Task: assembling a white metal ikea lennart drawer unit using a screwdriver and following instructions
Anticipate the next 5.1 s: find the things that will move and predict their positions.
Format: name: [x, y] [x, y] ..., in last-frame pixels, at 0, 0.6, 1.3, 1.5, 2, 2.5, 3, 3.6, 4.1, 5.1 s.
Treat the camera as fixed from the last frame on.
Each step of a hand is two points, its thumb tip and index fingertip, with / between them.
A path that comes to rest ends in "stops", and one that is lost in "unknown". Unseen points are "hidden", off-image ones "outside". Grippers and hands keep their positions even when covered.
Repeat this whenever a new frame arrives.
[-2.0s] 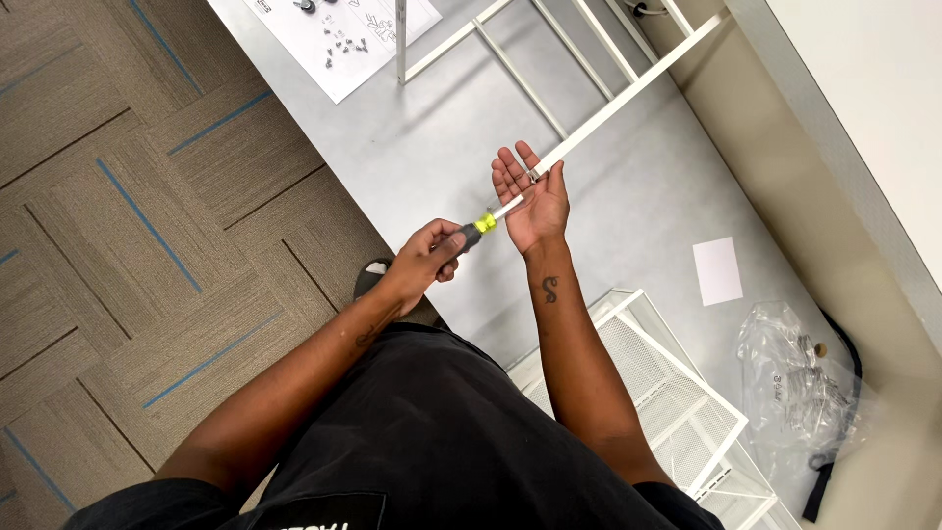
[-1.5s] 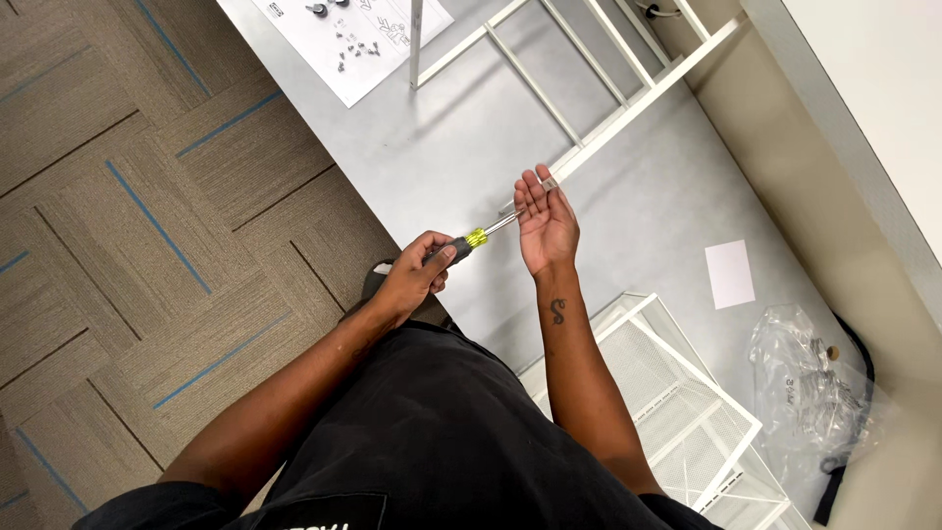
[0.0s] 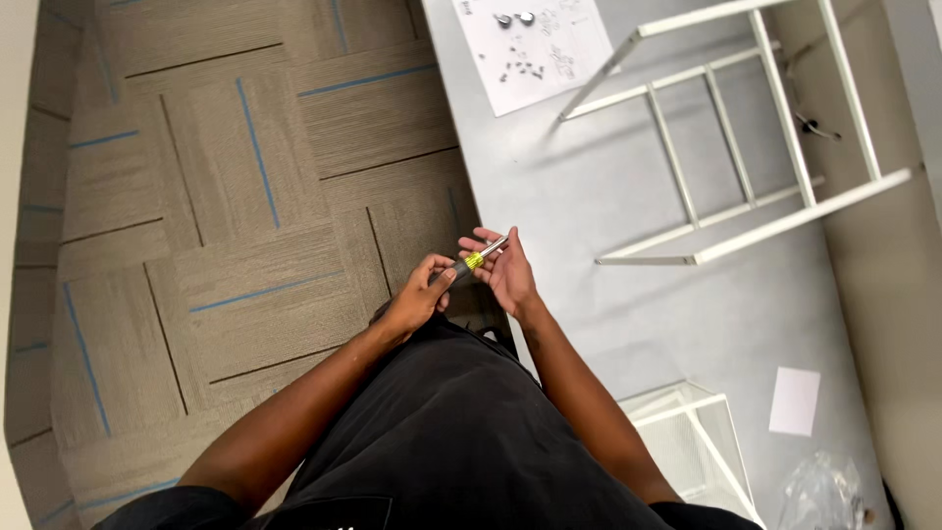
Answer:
screwdriver with black and yellow handle: [473, 262] [555, 298] [558, 289] [546, 244] [508, 146] [523, 110] [533, 127] stops
white ladder-like side frame: [784, 106] [784, 106] [784, 106] [784, 106] [784, 106] [784, 106] [792, 94] [794, 100] [779, 98] [777, 132]
left hand: [453, 269]/[453, 267] [519, 289]/[521, 285] [544, 157]/[551, 157] [542, 212]/[537, 207] [513, 169]/[504, 155] [527, 116]/[524, 94] [655, 17]/[649, 52] [658, 21]/[636, 56] [637, 22]/[603, 67] [697, 59]/[654, 101]
right hand: [516, 225]/[478, 228] [550, 286]/[550, 289] [551, 283]/[564, 287] [544, 245]/[554, 245] [549, 248]/[547, 244] [624, 288]/[623, 283] [711, 263]/[692, 242] [713, 261]/[700, 249] [708, 263]/[687, 255] [676, 318]/[661, 300]

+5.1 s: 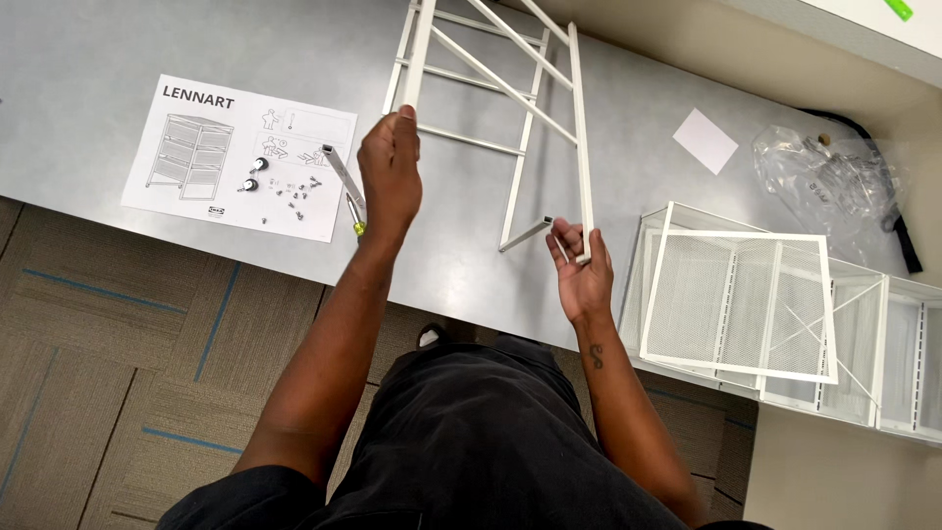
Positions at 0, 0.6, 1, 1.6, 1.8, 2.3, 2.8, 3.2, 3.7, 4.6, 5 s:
white ladder-like side frame: [500, 82] [546, 138] [574, 151] [603, 176] [610, 182] [598, 196] [581, 205] [572, 210] [573, 212] [572, 205] [572, 205]
left hand: [403, 110]/[414, 156] [545, 207]/[541, 240] [607, 299]/[593, 329] [642, 330]/[627, 353] [633, 353]/[619, 361] [547, 351]/[540, 355] [484, 341]/[479, 345] [477, 344]/[467, 315] [484, 332]/[475, 310] [467, 324]/[457, 309] [422, 290]/[415, 278]
right hand: [596, 228]/[575, 229] [561, 293]/[542, 295] [558, 304]/[540, 296] [653, 300]/[646, 277] [649, 310]/[667, 281] [642, 326]/[656, 307] [614, 328]/[624, 325] [603, 336]/[611, 341] [601, 334]/[604, 342] [553, 310]/[559, 310] [515, 284]/[529, 265]

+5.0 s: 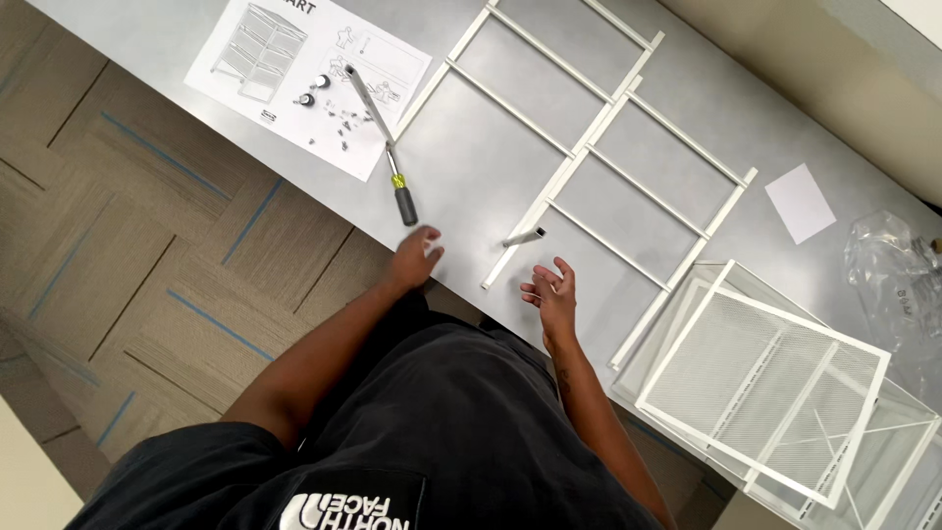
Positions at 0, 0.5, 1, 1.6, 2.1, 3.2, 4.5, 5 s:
screwdriver with black and yellow handle: [399, 181] [399, 181] [399, 181] [399, 181] [399, 181] [399, 188] [469, 275] [489, 318]
short white metal crossbar: [369, 103] [343, 70] [325, 61] [315, 141] [360, 59] [368, 10] stops
left hand: [443, 249]/[441, 235] [385, 108]/[386, 99] [389, 110]/[396, 109] [350, 149]/[352, 143] [380, 74]/[385, 69] [416, 186]/[412, 190] [457, 274]/[478, 277] [525, 251]/[523, 246]
right hand: [536, 276]/[559, 261] [498, 255]/[515, 268] [453, 223]/[472, 220] [434, 236]/[446, 230] [446, 247]/[457, 244] [437, 261]/[442, 257] [453, 278]/[451, 287] [478, 326]/[473, 329]

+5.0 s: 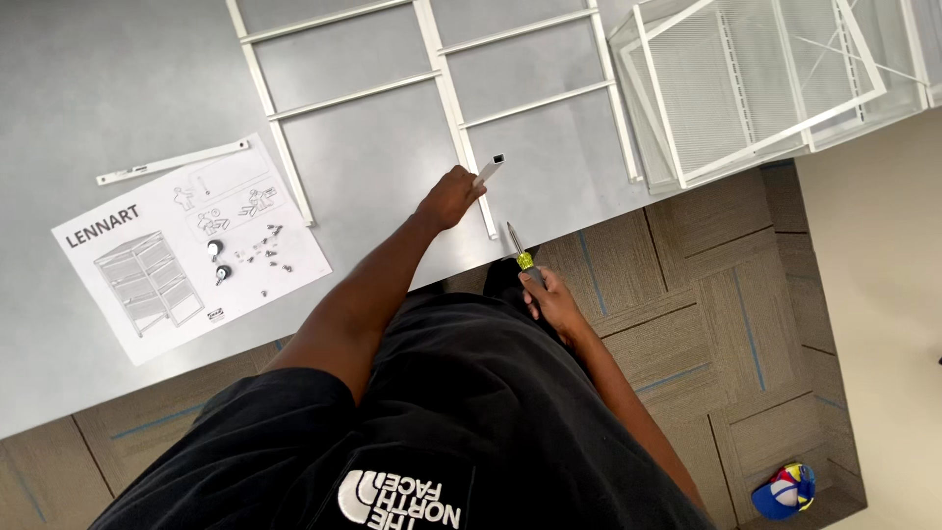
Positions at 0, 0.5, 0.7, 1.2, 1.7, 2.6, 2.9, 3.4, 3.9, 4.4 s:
screwdriver with black and yellow handle: [524, 261] [540, 248] [548, 232] [559, 216] [568, 206] [571, 204] [561, 209] [580, 204] [584, 203] [591, 201]
white ladder-like side frame: [341, 56] [338, 39] [338, 36] [354, 35] [364, 37] [370, 39] [375, 40] stops
short white metal crossbar: [484, 174] [481, 99] [489, 55] [522, 38] [536, 25] [550, 21] [556, 23] [564, 21] stops
small thin metal hex key: hidden hidden hidden [542, 149] [553, 146] [561, 144] [563, 146] stops
left hand: [487, 185]/[479, 183] [487, 144]/[490, 165] [494, 126]/[503, 155] [519, 111]/[539, 141] [531, 109]/[551, 138] [542, 109]/[561, 138] [546, 111]/[564, 140] [553, 109]/[569, 138] stops
right hand: [522, 273]/[520, 278] [539, 263]/[533, 264] [544, 251]/[535, 247] [563, 236]/[543, 230] [570, 226]/[546, 221] [577, 221]/[548, 215] [556, 232]/[565, 214] [576, 225]/[576, 212] [576, 228]/[576, 214] [601, 214]/[579, 219]

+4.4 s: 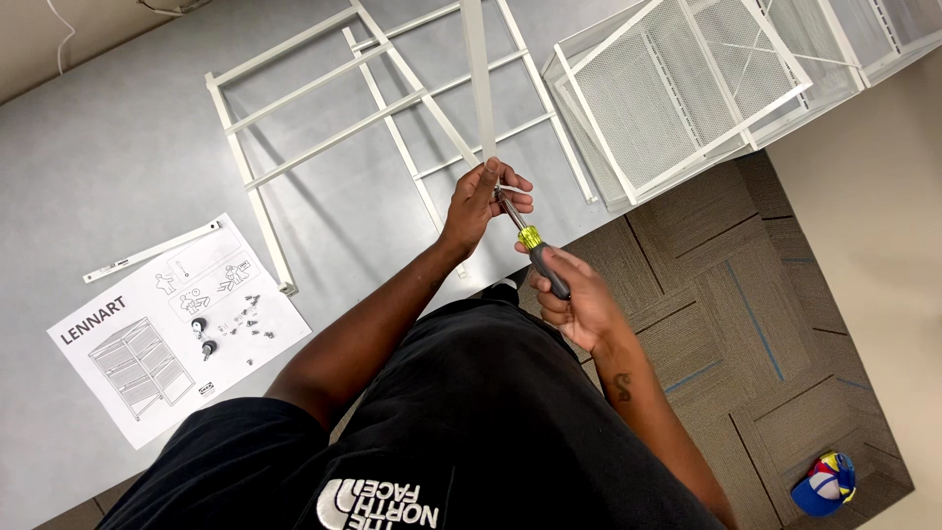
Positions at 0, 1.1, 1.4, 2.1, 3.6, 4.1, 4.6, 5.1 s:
short white metal crossbar: [480, 84] [484, 87] [484, 88] [487, 97] [488, 94] [489, 96] [495, 102] [494, 103]
right hand: [546, 247]/[528, 254] [538, 261]/[542, 225] [582, 237]/[527, 242] [563, 247]/[542, 261] [577, 243]/[539, 253] [542, 262]/[554, 233] [600, 244]/[555, 259] [548, 269]/[561, 237]

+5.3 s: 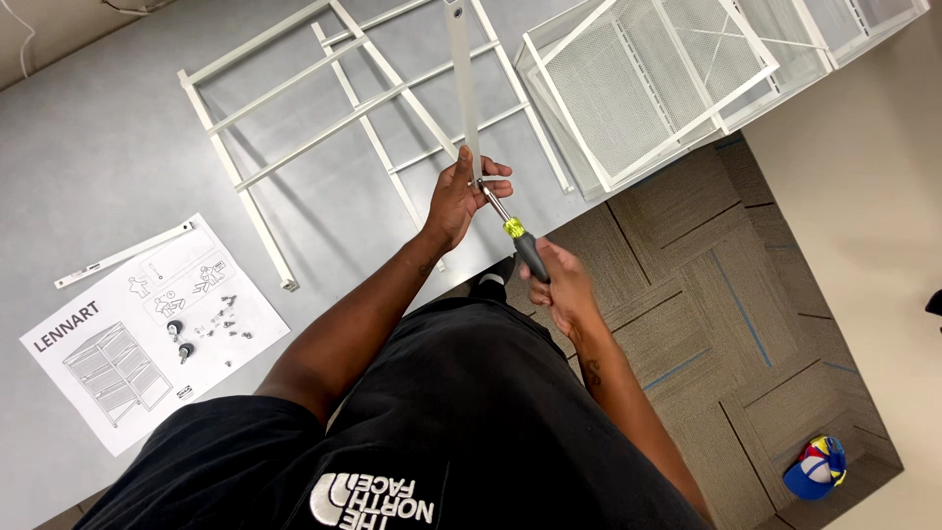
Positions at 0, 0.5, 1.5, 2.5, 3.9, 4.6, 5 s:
screwdriver with black and yellow handle: [514, 228] [519, 233] [525, 240] [516, 243] [518, 244] [516, 248] [511, 250]
short white metal crossbar: [465, 93] [470, 98] [477, 110] [476, 109] [475, 122] stops
left hand: [463, 147]/[495, 170] [465, 154]/[497, 175] [471, 161]/[501, 182] stops
right hand: [545, 237]/[523, 240] [530, 248]/[537, 251] [544, 254]/[532, 271] [537, 255]/[517, 270] [537, 259]/[527, 267] [531, 255]/[524, 274] [509, 271]/[523, 273]

